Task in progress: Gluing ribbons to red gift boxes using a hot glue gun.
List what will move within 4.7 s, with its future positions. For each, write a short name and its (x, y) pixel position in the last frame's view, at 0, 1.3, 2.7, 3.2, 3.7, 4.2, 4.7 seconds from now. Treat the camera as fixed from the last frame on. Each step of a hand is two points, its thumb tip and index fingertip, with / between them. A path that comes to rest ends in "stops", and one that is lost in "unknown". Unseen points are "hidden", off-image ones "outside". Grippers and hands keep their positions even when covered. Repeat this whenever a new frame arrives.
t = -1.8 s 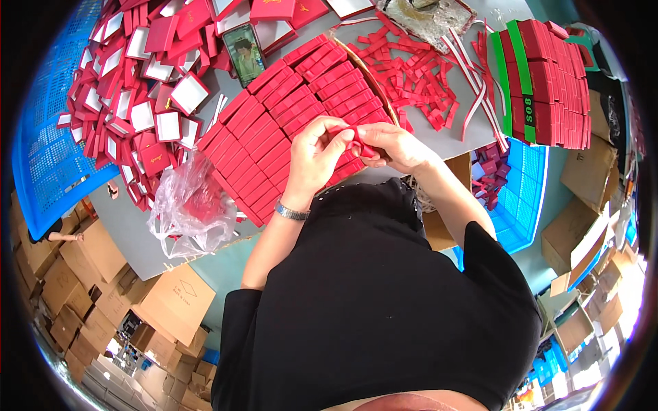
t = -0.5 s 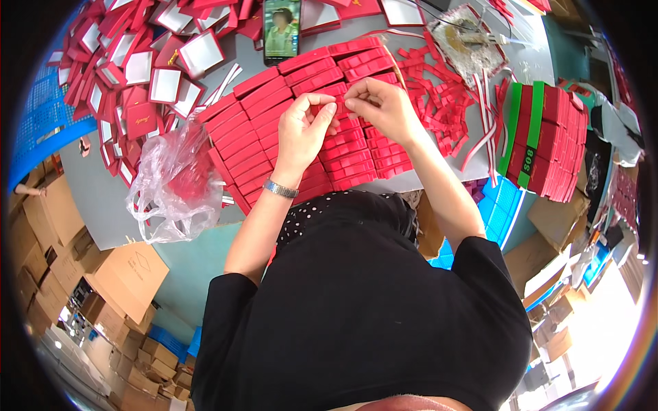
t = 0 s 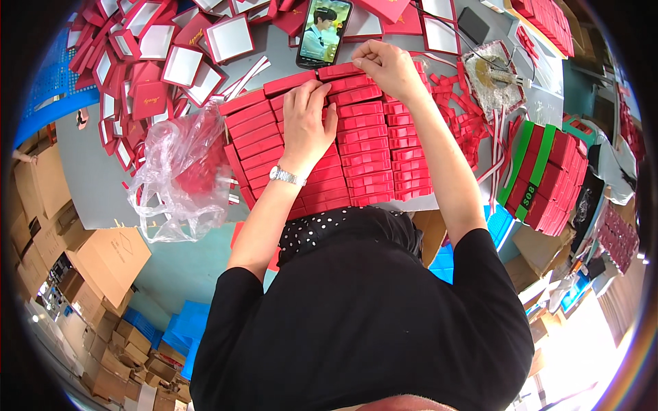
left hand: (331, 105)/(328, 87) (333, 107)/(333, 78) (331, 103)/(345, 69) (411, 171)/(414, 163) (396, 169)/(401, 156) (396, 173)/(406, 168) (414, 187)/(417, 176)
right hand: (355, 60)/(357, 55) (349, 62)/(355, 57) (447, 153)/(451, 148) (431, 174)/(438, 163) (436, 152)/(438, 148) (438, 182)/(443, 177) (424, 181)/(425, 181)

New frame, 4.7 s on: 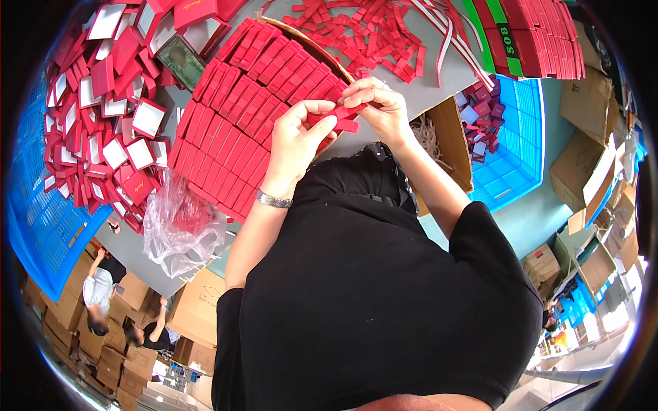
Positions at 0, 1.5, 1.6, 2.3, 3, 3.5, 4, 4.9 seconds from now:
cluster of red ribbon bows: hidden (409, 65) (408, 66) (378, 72) (389, 39) hidden hidden hidden
left hand: (332, 118)/(332, 104) (317, 123)/(319, 111) (317, 123)/(318, 111) (319, 125)/(320, 114) (321, 126)/(323, 116) (321, 127)/(324, 117) (322, 125)/(324, 115) (324, 114)/(326, 104)
right hand: (353, 103)/(346, 104) (416, 66)/(427, 62) (417, 66)/(426, 62) (391, 66)/(384, 65) (395, 31)/(402, 25) (400, 42)/(393, 39) (397, 51)/(403, 35) outside

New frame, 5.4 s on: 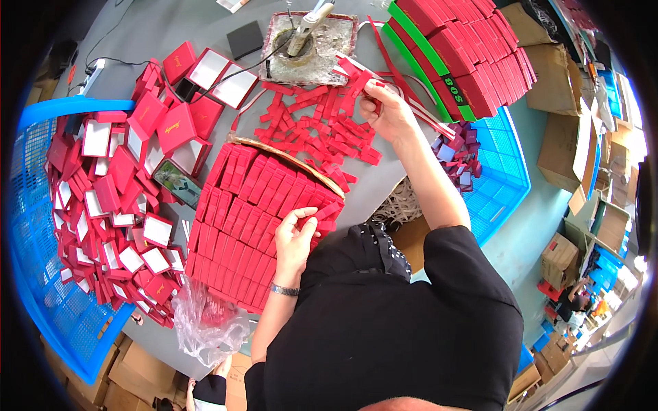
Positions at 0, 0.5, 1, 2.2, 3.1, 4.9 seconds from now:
small bunch of red ribbon bows: (325, 215) (304, 194) (290, 197) (284, 224) (259, 210) hidden
bunch of red ribbon pieces: (357, 82) (303, 139) (294, 187) (272, 214) (300, 161) (347, 120)
left hand: (314, 218)/(314, 208) (292, 197)/(299, 188) (290, 204)/(284, 198) (266, 221)/(270, 216) (259, 218)/(254, 217) (270, 204)/(275, 193)
right hand: (368, 84)/(366, 85) (321, 135)/(323, 136) (299, 174)/(292, 174) (290, 203)/(287, 199) (311, 166)/(310, 160) (339, 118)/(335, 114)

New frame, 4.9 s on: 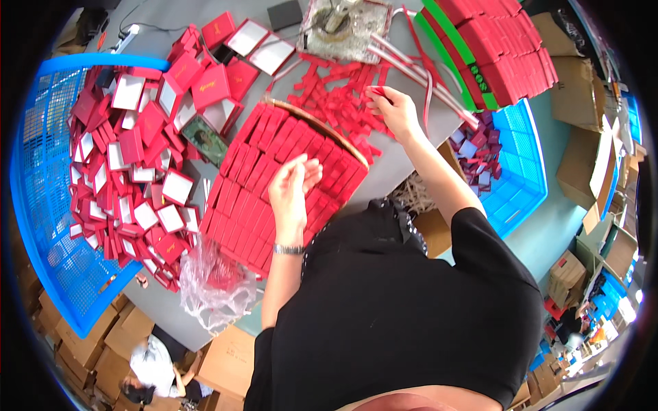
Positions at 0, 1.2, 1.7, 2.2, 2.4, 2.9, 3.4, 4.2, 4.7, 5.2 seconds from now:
white hot glue gun: hidden (345, 12) (345, 12) (345, 12) (345, 12) (345, 12) (349, 0) (472, 73) (310, 209) (323, 227)
left hand: (297, 163)/(303, 155) (286, 217)/(272, 206) (270, 162)/(236, 155) (260, 157)/(231, 147) (264, 164)/(236, 152) (310, 233)/(273, 207) (328, 241)/(303, 209) (323, 212)/(294, 187) (309, 239)/(294, 227) (307, 240)/(303, 236)
right hand: (370, 94)/(366, 90) (362, 62)/(348, 57) (258, 147)/(246, 120) (268, 154)/(251, 130) (285, 195)/(270, 168) (378, 25)/outside (365, 6)/outside unknown

